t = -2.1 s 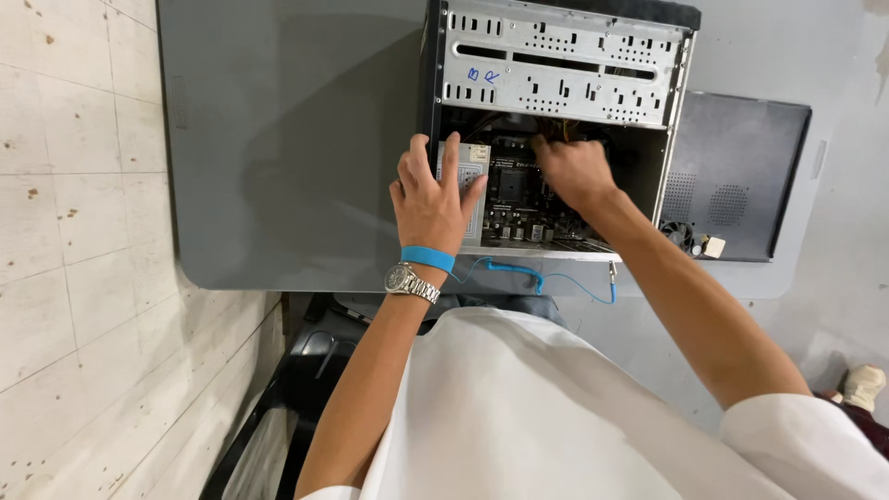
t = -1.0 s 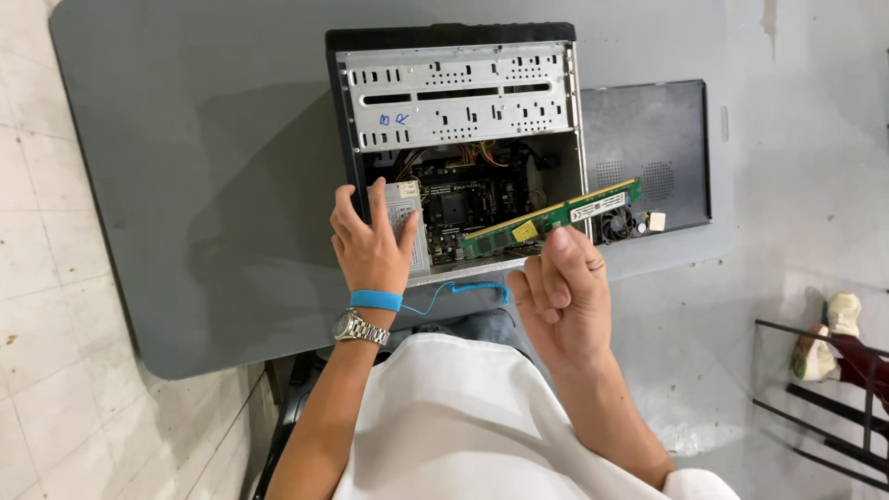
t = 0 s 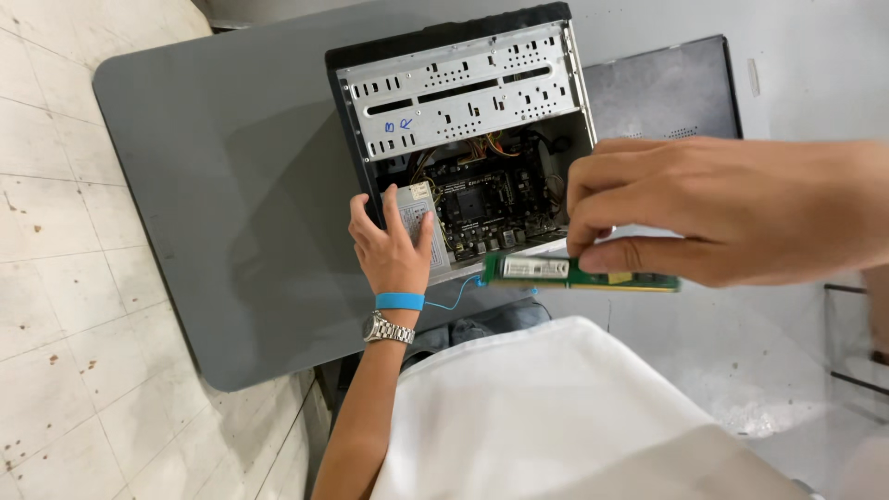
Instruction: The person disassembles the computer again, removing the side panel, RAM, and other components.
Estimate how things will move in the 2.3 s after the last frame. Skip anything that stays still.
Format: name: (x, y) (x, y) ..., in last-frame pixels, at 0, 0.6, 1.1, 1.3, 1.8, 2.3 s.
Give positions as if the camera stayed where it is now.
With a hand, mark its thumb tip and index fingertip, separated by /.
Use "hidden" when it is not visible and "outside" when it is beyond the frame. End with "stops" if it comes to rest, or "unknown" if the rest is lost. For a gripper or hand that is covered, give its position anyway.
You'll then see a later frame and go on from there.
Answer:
green RAM stick: (581, 274) (567, 325) (609, 293) (636, 286) (680, 266) (689, 247)
right hand: (584, 274)/(584, 279) (585, 321)/(594, 319) (622, 293)/(637, 293) (650, 282)/(657, 285) (696, 264)/(700, 265) (707, 242)/(698, 260)

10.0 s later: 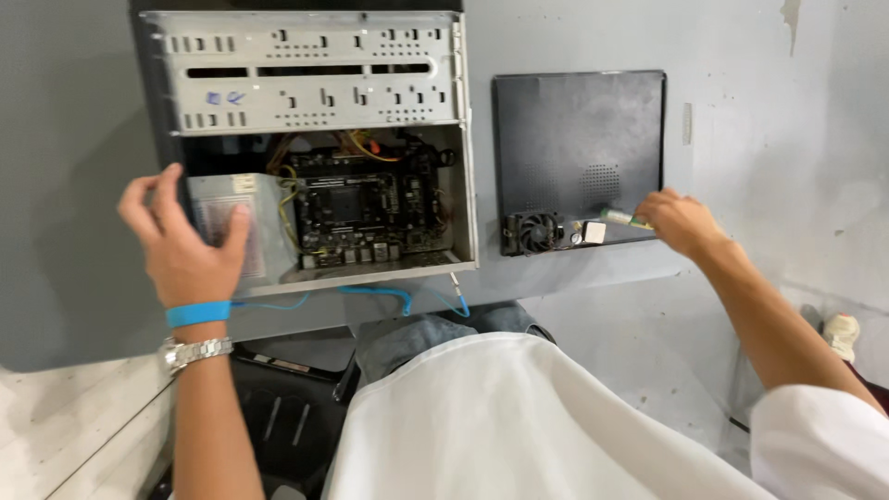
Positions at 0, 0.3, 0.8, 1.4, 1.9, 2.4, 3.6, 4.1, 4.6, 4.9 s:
green RAM stick: (639, 221) (641, 227) (627, 235) stops
left hand: (239, 217)/(178, 177) (241, 216)/(186, 182) (243, 209)/(189, 183) (244, 210)/(187, 182) (230, 215)/(178, 179) (205, 208)/(167, 175) (162, 215)/(153, 178) stops
right hand: (662, 228)/(633, 223) (669, 228)/(643, 231) (637, 236)/(628, 241) (581, 251)/(581, 234) (592, 240)/(592, 225) (504, 197)/(497, 185) (432, 207)/(432, 204) (419, 206)/(425, 210) (444, 203)/(439, 210) (447, 213)/(443, 216)

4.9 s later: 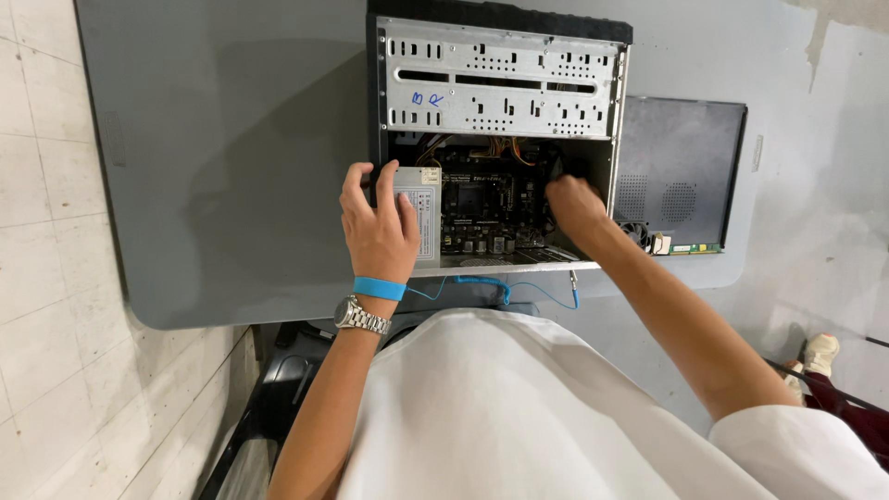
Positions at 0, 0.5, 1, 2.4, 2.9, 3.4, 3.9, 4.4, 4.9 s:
right hand: (566, 217)/(559, 220) (583, 205)/(581, 198) (544, 232)/(553, 222) unknown

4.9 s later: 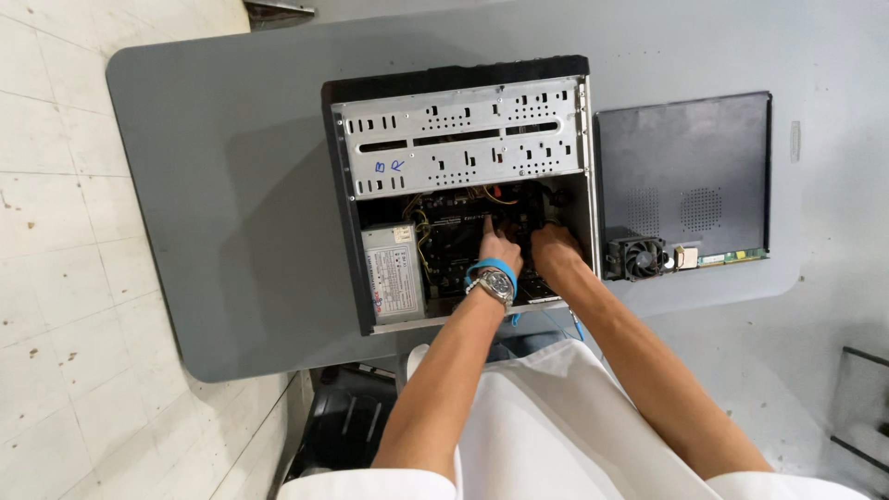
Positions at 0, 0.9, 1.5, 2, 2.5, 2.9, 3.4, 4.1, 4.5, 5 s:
left hand: (513, 261)/(511, 259) (511, 266)/(512, 266) (515, 267)/(516, 266) (529, 258)/(518, 257) (517, 268)/(516, 269) (433, 280)/(434, 257) (430, 289)/(433, 268) (499, 232)/(500, 205) (519, 164)/(538, 118) (515, 158)/(538, 117)
right hand: (548, 253)/(545, 255) (555, 258)/(551, 271) (550, 260)/(548, 274) (545, 252)/(545, 266) (547, 250)/(545, 261) (538, 258)/(538, 258) (529, 210)/(532, 200) (527, 196)/(535, 186) (537, 202)/(534, 196) (524, 223)/(529, 222)

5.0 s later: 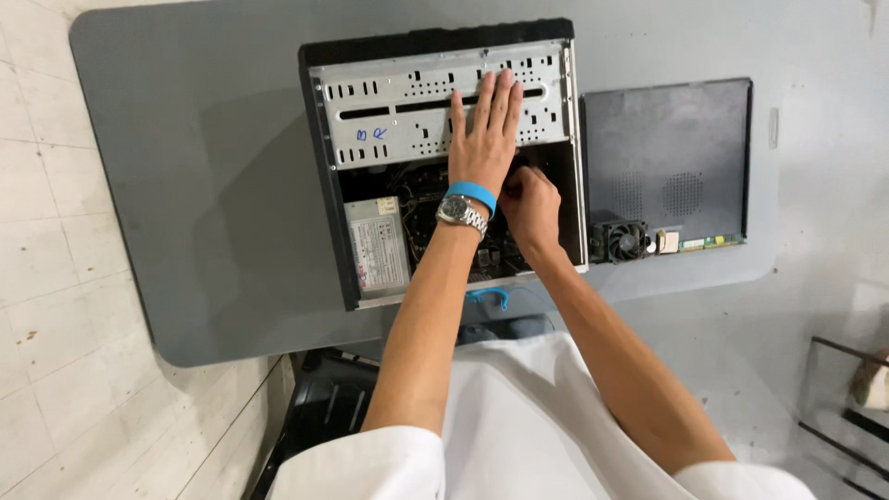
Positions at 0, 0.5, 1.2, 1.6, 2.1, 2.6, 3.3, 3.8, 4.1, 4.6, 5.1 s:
left hand: (502, 125)/(527, 81) (474, 147)/(464, 116) (460, 189)/(452, 174) (454, 190)/(461, 190) (451, 184)/(461, 188) (452, 184)/(461, 187) (453, 179)/(462, 184) (452, 172)/(462, 181) stops
right hand: (510, 194)/(515, 193) (521, 221)/(525, 218) (502, 190)/(499, 193) (503, 189)/(498, 186) (499, 185)/(494, 183) (501, 193)/(500, 198) (501, 188)/(503, 194) (505, 182)/(508, 189) (503, 183)/(504, 187) (504, 180)/(504, 186) (509, 199)/(503, 194)

